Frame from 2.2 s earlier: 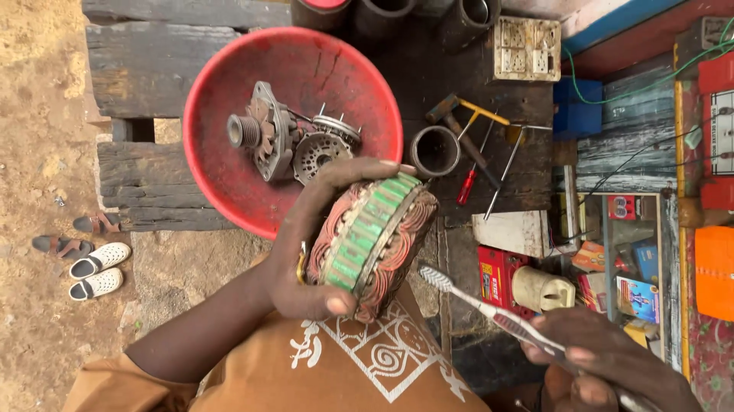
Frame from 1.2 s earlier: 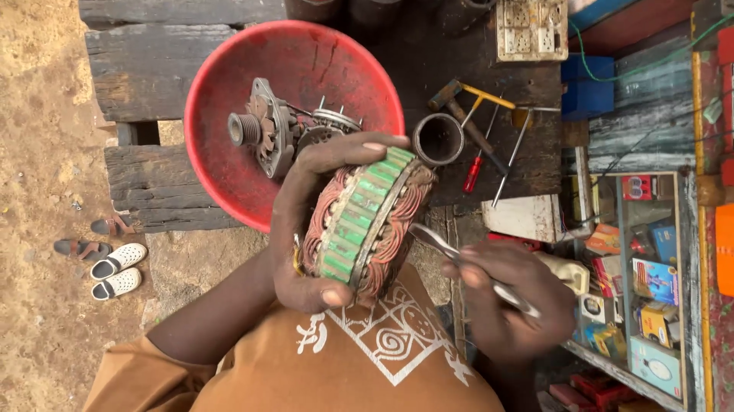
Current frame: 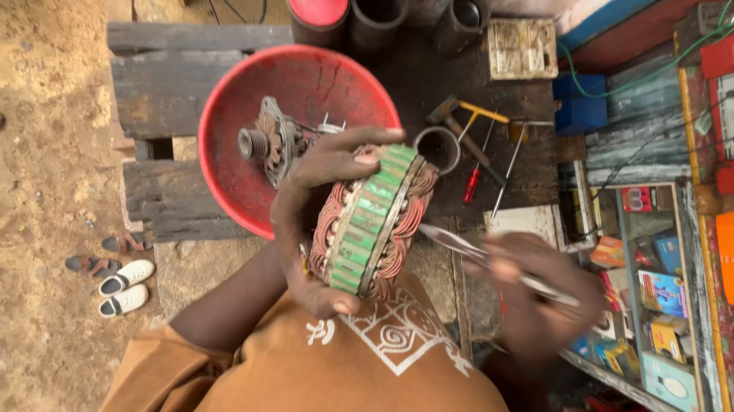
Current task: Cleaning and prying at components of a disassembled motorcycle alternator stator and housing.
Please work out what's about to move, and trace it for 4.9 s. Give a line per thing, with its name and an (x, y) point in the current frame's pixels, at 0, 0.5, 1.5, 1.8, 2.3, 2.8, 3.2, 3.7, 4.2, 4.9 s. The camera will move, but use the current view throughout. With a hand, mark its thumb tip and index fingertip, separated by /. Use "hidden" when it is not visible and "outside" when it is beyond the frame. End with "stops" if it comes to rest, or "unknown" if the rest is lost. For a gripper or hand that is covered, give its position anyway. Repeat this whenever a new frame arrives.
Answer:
green stator ring with copper windings: (372, 221) (355, 216) (363, 213) (367, 211) (372, 211) (427, 234) (471, 266) (436, 200) (387, 134) (358, 124)
white and red toothbrush: (487, 259) (498, 267) (496, 270) (475, 268) (494, 261) (530, 193) (383, 154) (512, 157) (483, 246) (415, 211)
left hand: (355, 306)/(368, 155) (342, 313)/(344, 158) (356, 310)/(344, 161) (353, 305)/(345, 159) (362, 304)/(344, 160) (364, 332)/(381, 178) (420, 346)/(396, 337) (364, 188)/(421, 113) (300, 170)/(346, 92) (277, 148)/(308, 111)
right hand: (501, 259)/(495, 253) (534, 270)/(523, 266) (532, 279)/(522, 270) (482, 264)/(479, 264) (520, 265)/(507, 263) (581, 226)/(547, 220) (468, 226)/(456, 196) (481, 202)/(504, 180) (500, 261)/(492, 236) (411, 221)/(409, 203)

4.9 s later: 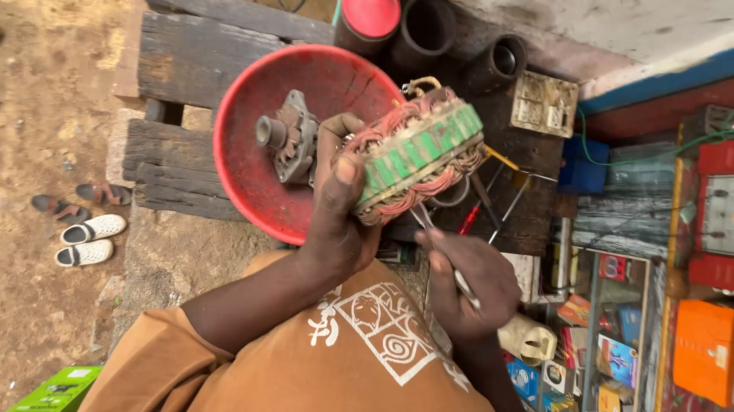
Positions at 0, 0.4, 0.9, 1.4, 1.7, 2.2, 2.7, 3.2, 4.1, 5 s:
green stator ring with copper windings: (413, 157) (415, 170) (397, 159) (379, 150) (371, 140) (373, 150) (382, 148) (388, 143) (432, 195) (396, 203)
white and red toothbrush: (442, 250) (437, 251) (445, 252) (448, 237) (411, 255) (450, 235) (472, 231) (468, 224) (478, 160) (458, 160)
left hand: (335, 165)/(362, 128) (346, 169)/(366, 147) (334, 158)/(353, 142) (324, 152)/(333, 136) (290, 149)/(339, 106) (271, 165)/(331, 107) (280, 165)/(338, 121) (304, 149)/(346, 119) (399, 192)/(386, 136) (342, 237)/(390, 166)
right hand: (435, 257)/(438, 241) (435, 257)/(434, 242) (453, 267)/(450, 251) (457, 257)/(453, 246) (426, 278)/(421, 265) (461, 256)/(467, 240) (480, 253)/(484, 240) (478, 247)/(478, 241) (440, 201)/(454, 174) (428, 215)/(425, 183)

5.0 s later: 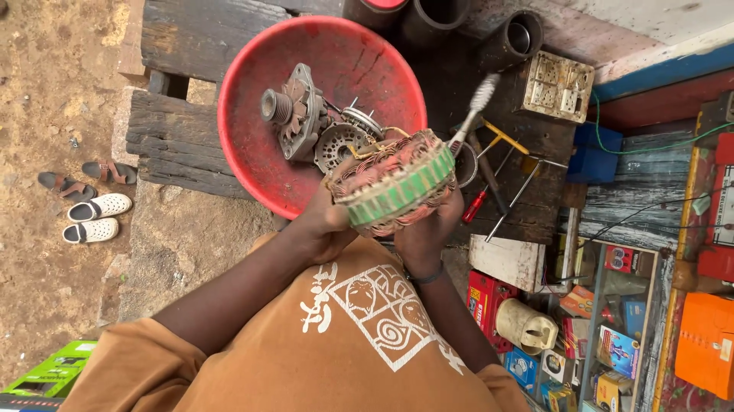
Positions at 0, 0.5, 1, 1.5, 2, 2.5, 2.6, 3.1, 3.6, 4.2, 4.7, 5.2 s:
green stator ring with copper windings: (393, 183) (372, 146) (390, 148) (382, 140) (384, 137) (388, 140) (389, 142) (381, 144) (397, 168) (398, 187) (394, 186) (390, 184)
white and red toothbrush: (458, 140) (428, 212) (417, 222) (419, 221) (460, 199) (449, 203) (473, 194) (466, 198) (473, 210) (509, 187) (480, 214) (455, 199)
left hand: (336, 216)/(387, 145) (313, 163)/(364, 118) (341, 164)/(379, 113) (331, 156)/(382, 109) (338, 149)/(384, 112) (347, 149)/(385, 120) (347, 147)/(388, 123) (344, 144)/(384, 116) (374, 174)/(393, 138) (372, 198)/(392, 150) (357, 194)/(394, 151) (334, 185)/(395, 148)
right hand: (426, 196)/(423, 164) (433, 221)/(425, 227) (416, 222)/(422, 213) (417, 217)/(423, 218) (451, 204)/(459, 202) (448, 206)/(452, 209) (469, 201)/(480, 208) (471, 204)/(475, 214) (483, 209)/(487, 204) (528, 173)/(525, 188) (495, 197)/(490, 205) (467, 185)/(457, 196)

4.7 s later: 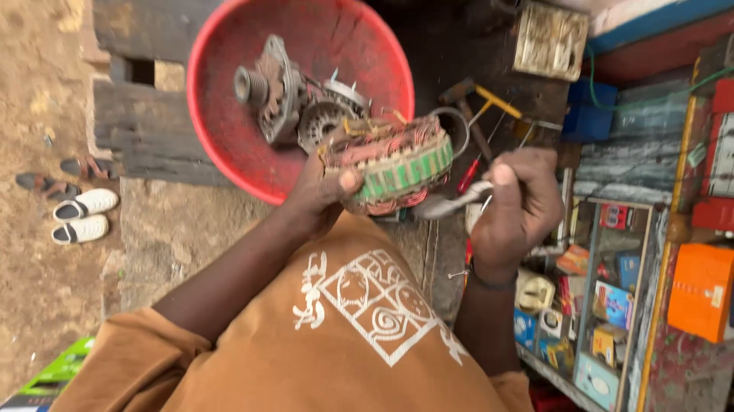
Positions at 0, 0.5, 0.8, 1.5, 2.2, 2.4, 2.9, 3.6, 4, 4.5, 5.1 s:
green stator ring with copper windings: (390, 165) (386, 164) (383, 161) (385, 158) (387, 150) (384, 150) (388, 153) (373, 144) (370, 145) (375, 150) (382, 179)
white and red toothbrush: (484, 188) (455, 172) (455, 168) (457, 165) (438, 182) (491, 160) (479, 164) (431, 176) (435, 159) (419, 174) (502, 161)
left hand: (351, 178)/(388, 126) (325, 170)/(389, 123) (314, 168)/(378, 126) (336, 168)/(379, 118) (385, 163)/(373, 117) (384, 161)/(370, 119) (387, 166)/(369, 124) (379, 148)/(362, 123) (372, 144)/(355, 127) (380, 155)/(358, 131) (399, 222)/(364, 139)
right hand: (499, 169)/(493, 177) (467, 156)/(457, 168) (465, 152)/(454, 156) (470, 157)/(469, 158) (452, 156)/(458, 176) (515, 133)/(516, 158) (499, 140)/(499, 154) (448, 161)/(455, 174) (439, 136)/(451, 149) (426, 172)/(431, 168) (513, 143)/(516, 164)

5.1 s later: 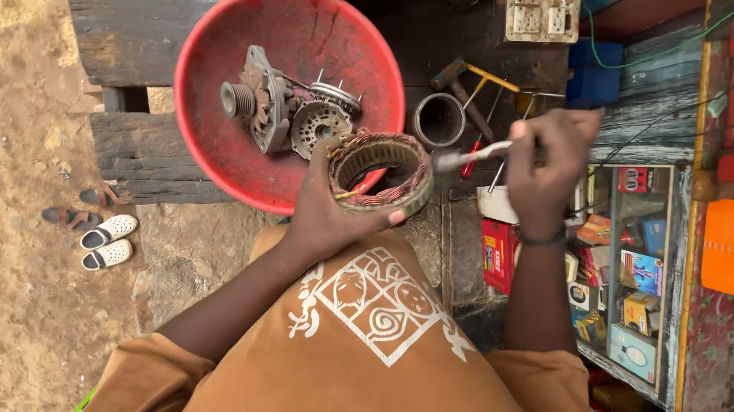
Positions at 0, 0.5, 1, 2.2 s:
green stator ring with copper windings: (381, 175) (396, 197) (401, 218) (403, 206)
white and red toothbrush: (502, 147) (498, 180) (480, 157) (481, 192)
left hand: (401, 217)/(360, 136) (389, 247)/(385, 140) (365, 270)/(397, 158) (385, 290)/(408, 128)
right hand: (512, 127)/(516, 148) (518, 136)/(515, 159) (486, 128)/(484, 142) (505, 174)/(429, 196)

